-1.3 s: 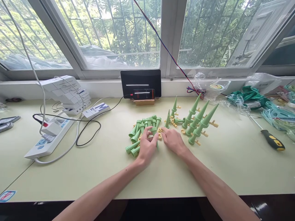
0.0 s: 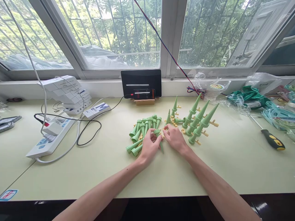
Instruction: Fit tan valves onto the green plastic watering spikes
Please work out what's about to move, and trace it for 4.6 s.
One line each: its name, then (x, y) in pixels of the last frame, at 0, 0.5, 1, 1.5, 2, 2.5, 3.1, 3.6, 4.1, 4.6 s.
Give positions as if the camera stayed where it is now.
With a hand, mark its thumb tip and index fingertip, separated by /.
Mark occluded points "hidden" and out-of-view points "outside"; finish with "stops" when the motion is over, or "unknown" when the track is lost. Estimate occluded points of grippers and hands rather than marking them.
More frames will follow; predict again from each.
right hand: (164, 130)/(164, 131) (163, 127)/(165, 129) (163, 127)/(165, 130) (162, 128)/(164, 131) (162, 128)/(164, 132) (161, 129)/(165, 133) (162, 129)/(165, 135) (162, 129)/(168, 136) (162, 129)/(171, 137) (161, 129)/(163, 133)

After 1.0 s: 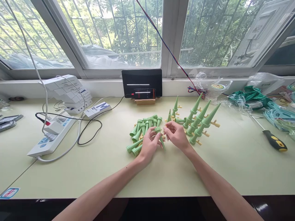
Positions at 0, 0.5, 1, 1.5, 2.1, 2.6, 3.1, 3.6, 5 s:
right hand: (163, 127)/(166, 130) (162, 128)/(164, 131) (162, 128)/(164, 132) (162, 129)/(166, 133) (162, 129)/(166, 135) (163, 129)/(169, 136) (163, 129)/(171, 137) (162, 129)/(163, 133) (162, 131)/(165, 136)

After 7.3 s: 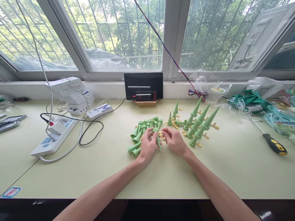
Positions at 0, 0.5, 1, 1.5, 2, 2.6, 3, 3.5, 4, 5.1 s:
left hand: (159, 131)/(156, 128) (160, 132)/(157, 129) (161, 133)/(159, 129) (160, 131)/(156, 129) (159, 130)/(156, 130) (159, 130)/(158, 129) (161, 133)/(159, 129) (161, 133)/(159, 130) (159, 130)/(157, 131) (163, 135)/(161, 132)
right hand: (162, 132)/(162, 136) (164, 131)/(168, 139) (165, 130)/(170, 140) (162, 133)/(159, 131) (161, 134)/(159, 133) (162, 132)/(165, 140) (163, 130)/(169, 139) (162, 129)/(168, 139) (160, 133)/(162, 137) (163, 128)/(169, 142)

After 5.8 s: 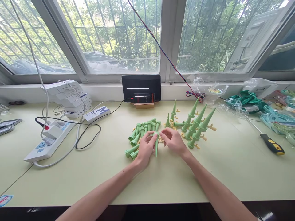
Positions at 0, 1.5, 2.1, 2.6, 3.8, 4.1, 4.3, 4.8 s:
tan plastic valve: (160, 136) (161, 137) (161, 137) (158, 135) (161, 137) (161, 138) (162, 139) (164, 141)
left hand: (158, 133)/(157, 135) (159, 135)/(157, 133) (160, 136)/(158, 134) (156, 132)/(154, 134) (159, 137)/(158, 135) (160, 137)/(159, 135) (161, 138)/(160, 136) (162, 140)/(163, 137)
right hand: (159, 133)/(161, 137) (161, 132)/(164, 143) (161, 132)/(167, 142) (159, 135)/(160, 140) (161, 132)/(165, 144) (161, 131)/(164, 145) (161, 132)/(165, 145) (161, 137)/(170, 145)

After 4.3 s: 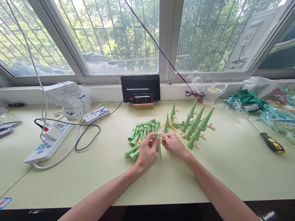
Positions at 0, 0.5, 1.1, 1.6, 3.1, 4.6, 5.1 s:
green plastic watering spike: (159, 145) (160, 146) (156, 141) (157, 141) (156, 140) (158, 142) (159, 144)
left hand: (160, 139)/(160, 136) (162, 141)/(162, 138) (156, 133)/(154, 133) (157, 134)/(154, 133) (156, 133)/(155, 136) (158, 136)/(156, 137) (160, 138)/(158, 137)
right hand: (160, 132)/(165, 145) (160, 137)/(169, 146) (159, 133)/(163, 142) (159, 134)/(162, 144) (159, 134)/(159, 137) (160, 133)/(163, 140) (160, 132)/(165, 141)

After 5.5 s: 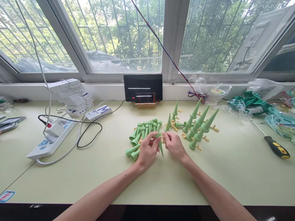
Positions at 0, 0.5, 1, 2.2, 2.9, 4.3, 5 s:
green plastic watering spike: (160, 143) (161, 139) (160, 137) (159, 141) (157, 144) (162, 136) (171, 115)
left hand: (162, 137)/(160, 136) (158, 132)/(157, 137) (158, 132)/(156, 138) (160, 134)/(159, 132) (161, 134)/(163, 138) (158, 133)/(157, 142) (160, 136)/(161, 146)
right hand: (162, 132)/(168, 142) (161, 133)/(159, 134) (163, 133)/(164, 139) (161, 133)/(168, 142) (160, 134)/(167, 146) (161, 137)/(160, 137) (172, 113)/(172, 116)

